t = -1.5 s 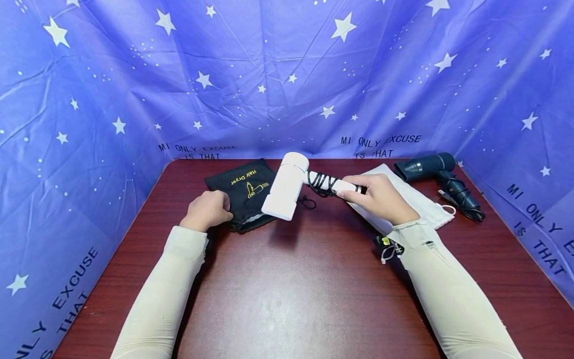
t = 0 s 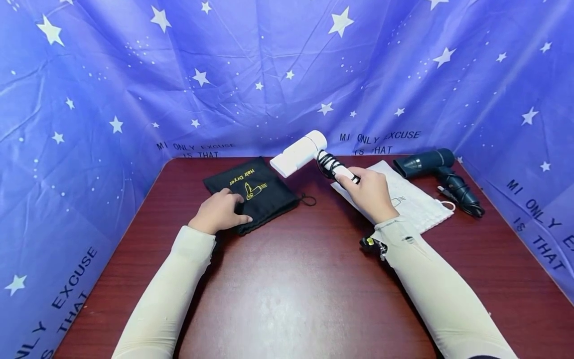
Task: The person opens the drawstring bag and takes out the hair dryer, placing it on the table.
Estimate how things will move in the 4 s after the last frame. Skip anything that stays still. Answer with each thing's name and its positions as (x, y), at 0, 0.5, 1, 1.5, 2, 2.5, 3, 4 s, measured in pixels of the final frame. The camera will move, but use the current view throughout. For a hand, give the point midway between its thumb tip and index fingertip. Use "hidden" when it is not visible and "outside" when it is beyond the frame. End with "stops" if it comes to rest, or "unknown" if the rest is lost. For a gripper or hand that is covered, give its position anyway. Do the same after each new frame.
right hand: (348, 175) (342, 173) (339, 173) (334, 177) (333, 183) (333, 185) (336, 180) unknown

